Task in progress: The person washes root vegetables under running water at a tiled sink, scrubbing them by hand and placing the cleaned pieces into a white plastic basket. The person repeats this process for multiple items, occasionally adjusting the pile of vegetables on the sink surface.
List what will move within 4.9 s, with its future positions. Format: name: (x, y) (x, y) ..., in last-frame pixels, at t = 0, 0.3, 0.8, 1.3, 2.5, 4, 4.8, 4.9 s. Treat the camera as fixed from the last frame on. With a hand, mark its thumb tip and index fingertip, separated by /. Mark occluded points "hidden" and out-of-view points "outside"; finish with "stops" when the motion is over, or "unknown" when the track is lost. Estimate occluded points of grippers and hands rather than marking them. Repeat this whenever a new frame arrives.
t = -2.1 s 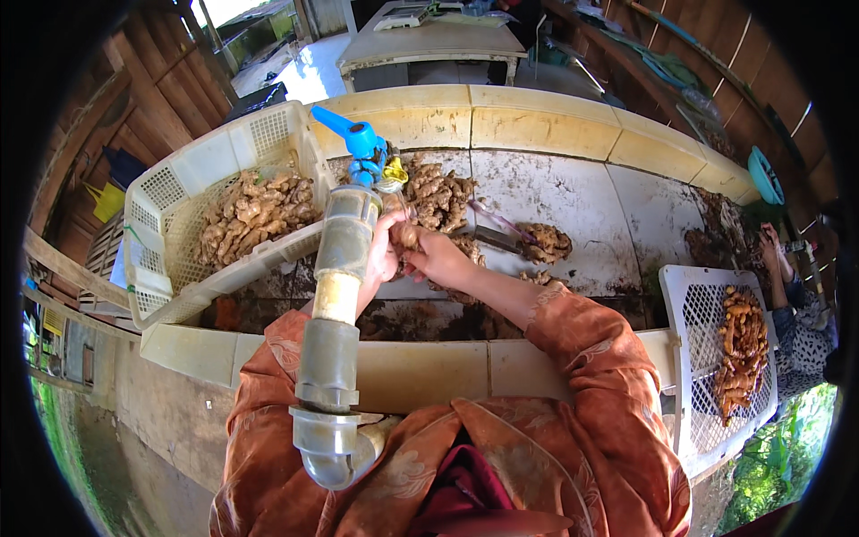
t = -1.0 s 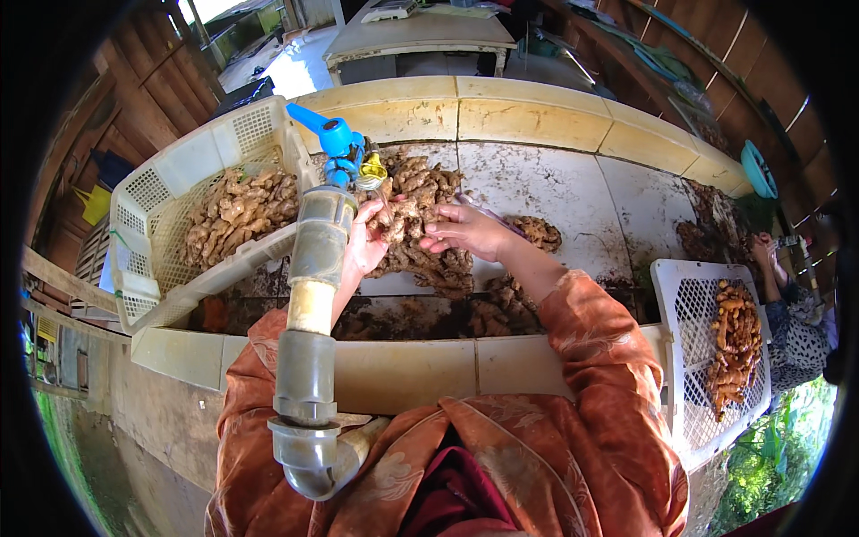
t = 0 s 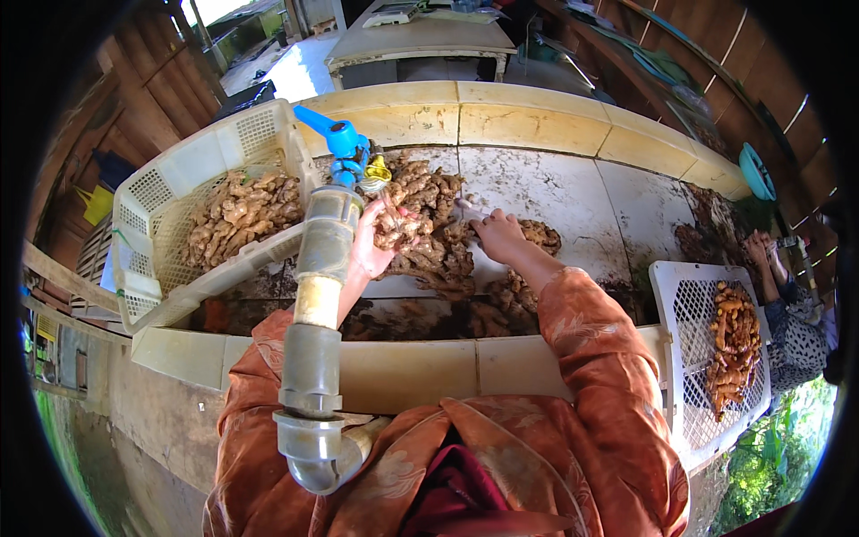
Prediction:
knobbly ginger root: (399, 228) (400, 217) (403, 219) (397, 226) (400, 249) (399, 243) (393, 255) (392, 257)
dark scrub brush: hidden (431, 197) (423, 191) (412, 205) (403, 209) hidden (489, 236) (489, 236)
left hand: (382, 200)/(391, 200) (375, 199)/(389, 191) (383, 209)/(398, 198) (379, 206)/(393, 200) (388, 201)/(414, 211) (397, 202)/(402, 208) (374, 211)/(379, 217) (377, 211)/(381, 218)
right hand: (486, 243)/(477, 223) (433, 216)/(436, 185) (420, 220)/(425, 186) (416, 223)/(416, 188) (413, 238)/(397, 209) (412, 251)/(399, 221) (381, 254)/(387, 255) (378, 239)/(394, 249)

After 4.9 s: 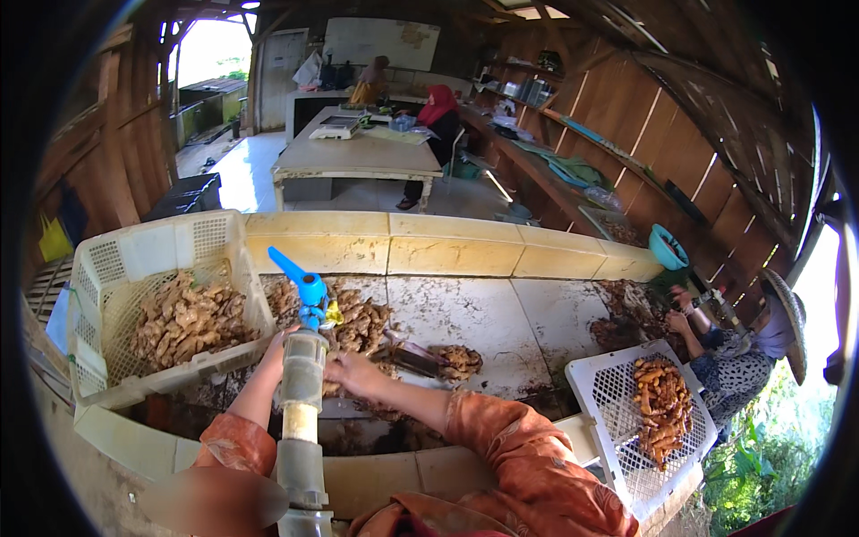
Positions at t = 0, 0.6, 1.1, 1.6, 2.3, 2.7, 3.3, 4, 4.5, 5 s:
knobbly ginger root: (330, 380) (343, 373) (333, 359) (345, 362) (329, 374) (355, 374) (357, 367) (352, 377) (359, 365) (355, 367)
dark scrub brush: (415, 360) (415, 360) (415, 360) (415, 360) (415, 360) (415, 360) (401, 347) (360, 344) (378, 343) (359, 341)
left hand: (316, 337)/(318, 343) (337, 345)/(331, 355) (321, 325)/(318, 315) (337, 330)/(341, 326) (313, 330)/(312, 333) (352, 337)/(342, 319) (353, 339)/(350, 342) (360, 378)/(361, 368) (362, 381)/(360, 364) (358, 375)/(352, 351)
right hand: (319, 364)/(332, 372) (349, 366)/(347, 348) (344, 340)/(350, 335) (340, 352)/(359, 347) (333, 349)/(348, 354) (363, 329)/(360, 339) (410, 364)/(405, 345) (361, 350)/(363, 318) (365, 336)/(369, 324) (364, 347)/(359, 328)

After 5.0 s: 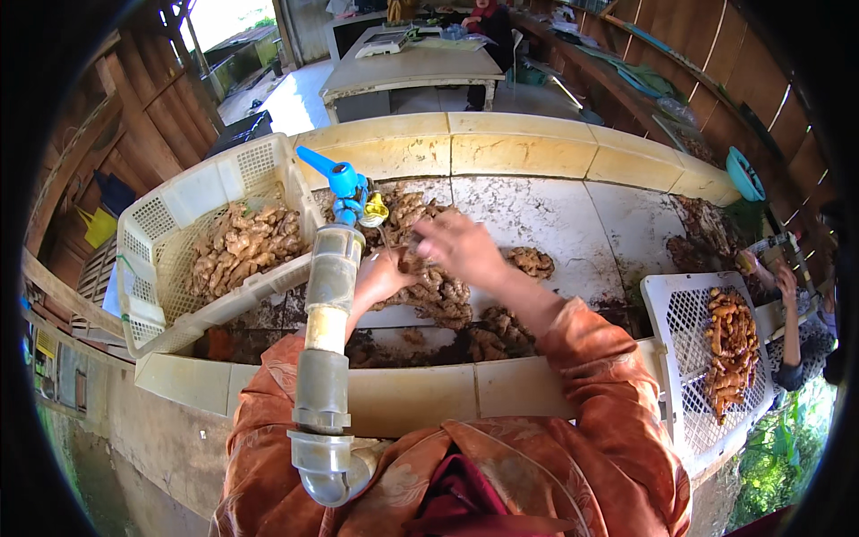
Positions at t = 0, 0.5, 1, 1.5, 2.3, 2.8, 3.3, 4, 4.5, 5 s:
knobbly ginger root: (416, 273) (409, 270) (402, 275) (403, 264) (393, 260) (400, 277) (406, 262) (409, 256) (408, 273) (399, 273)
dark scrub brush: (416, 242) (418, 239) (419, 235) (425, 226) (403, 253) (415, 246) (426, 240) (456, 233) (413, 247) (420, 240)
left hand: (419, 281)/(414, 256) (420, 269)/(420, 254) (417, 268)/(419, 257) (402, 236)/(407, 233) (366, 226)/(403, 230) (380, 218)/(425, 242) (376, 219)/(406, 239) (394, 223)/(409, 229) (383, 227)/(410, 237) (380, 231)/(415, 236)
right hand: (423, 249)/(419, 230) (425, 243)/(425, 217) (421, 255)/(417, 222) (424, 242)/(422, 217) (413, 274)/(402, 244) (412, 278)/(397, 253) (428, 249)/(429, 227) (455, 217)/(451, 212) (420, 265)/(414, 234) (409, 278)/(398, 246)

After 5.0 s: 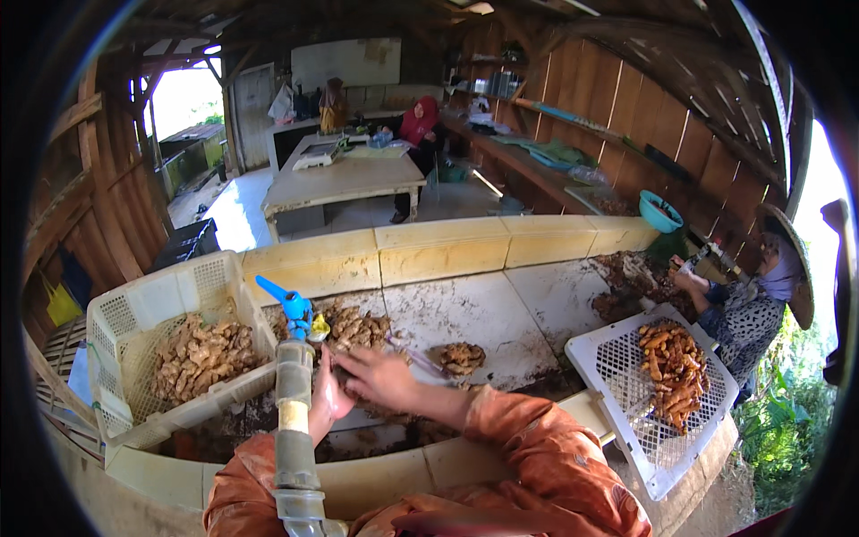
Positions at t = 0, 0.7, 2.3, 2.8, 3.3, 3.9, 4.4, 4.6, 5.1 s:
knobbly ginger root: (346, 380) (358, 374) (368, 378) (335, 369) (337, 369) (335, 389) (346, 400) (337, 399) (328, 395)
dark scrub brush: (360, 348) (367, 339) (428, 378) stops
purple toothbrush: (423, 360) (423, 360) (423, 360) (410, 307) (359, 347) (375, 366) (374, 386) (372, 378) (365, 368)
left hand: (324, 343)/(356, 346) (328, 342)/(366, 348) (375, 364)/(371, 358) (334, 339)/(334, 345) (350, 354)/(343, 347) (343, 378)/(336, 371) (339, 411)/(346, 398) (336, 409)/(352, 395) (318, 393)/(341, 387)
right hand: (355, 383)/(342, 356) (365, 362)/(362, 332) (420, 365)/(421, 361) (418, 321)/(419, 319) (381, 355)/(381, 370) (392, 370)/(398, 377) (380, 384)/(385, 377) (383, 372)/(391, 367) (380, 366)/(386, 360)

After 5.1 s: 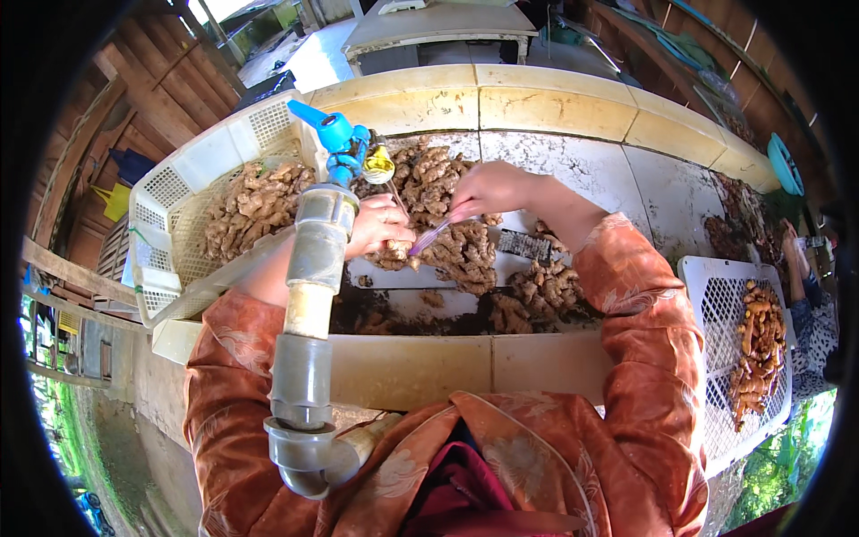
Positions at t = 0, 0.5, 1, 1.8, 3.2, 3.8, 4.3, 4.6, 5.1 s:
knobbly ginger root: (393, 250) (389, 244) (394, 249) (398, 250) (414, 238) (424, 227) (422, 226) (410, 213) (405, 217)
purple toothbrush: (439, 230) (475, 210) (463, 209) (432, 183) (489, 41) (278, 82) (447, 207) (436, 228) (438, 225)
blue tap handle: (315, 118) (315, 118) (315, 118) (315, 118) (315, 118) (346, 118) (324, 114) stops
left hand: (382, 245)/(411, 241) (372, 245)/(394, 232) (376, 253)/(400, 240) (399, 219)/(403, 208) (418, 209)/(429, 200) (430, 210)/(437, 195) (382, 176)/(427, 174) (369, 182)/(404, 177) (364, 190)/(395, 184)
right hand: (463, 221)/(472, 214) (481, 216)/(483, 215) (472, 208)/(483, 207) (412, 227)/(412, 229) (468, 86)/(459, 90) (315, 115)/(341, 109) (461, 211)/(474, 206) (454, 227)/(464, 227) (450, 233)/(464, 241)

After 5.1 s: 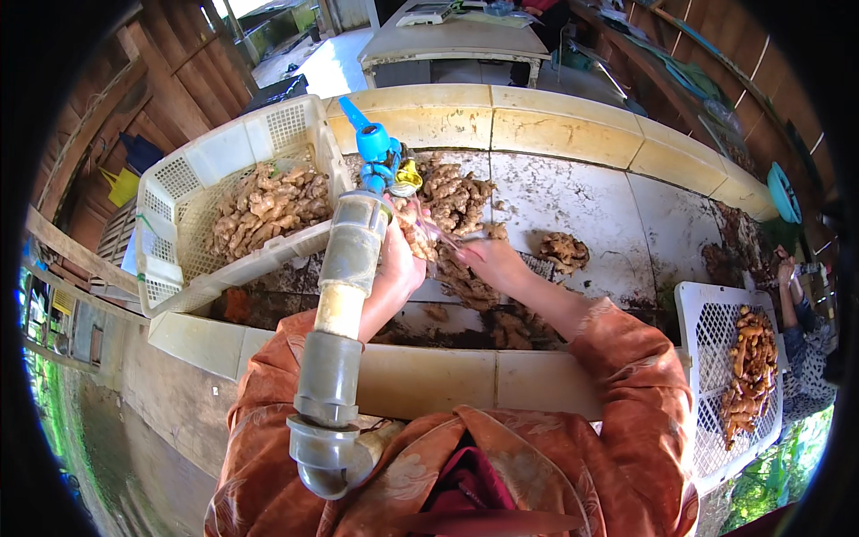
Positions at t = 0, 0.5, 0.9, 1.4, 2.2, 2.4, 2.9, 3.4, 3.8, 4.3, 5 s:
knobbly ginger root: (416, 231) (434, 243) (432, 246) (428, 252) (421, 249) (417, 249) (422, 245) (404, 237) (429, 247) (423, 241) (413, 240)
purple toothbrush: (447, 240) (454, 245) (463, 234) (511, 185) (469, 212) (490, 205) (456, 216) (474, 229) (432, 196) (450, 221) (452, 233)
left hand: (380, 200)/(409, 198) (410, 194)/(441, 207) (420, 193)/(440, 209) (410, 194)/(461, 227) (429, 225)/(451, 227) (407, 198)/(430, 216) (408, 195)/(416, 207) (383, 189)/(410, 210) (405, 205)/(427, 215) (410, 207)/(425, 221) (395, 199)/(409, 210)
right hand: (459, 249)/(471, 258) (482, 245)/(489, 241) (484, 243)/(491, 235) (511, 202)/(518, 201) (496, 213)/(498, 211) (497, 214)/(504, 211) (486, 216)/(492, 210) (476, 228)/(485, 227) (421, 231)/(427, 210) (470, 231)/(476, 225) (472, 235)/(479, 228)

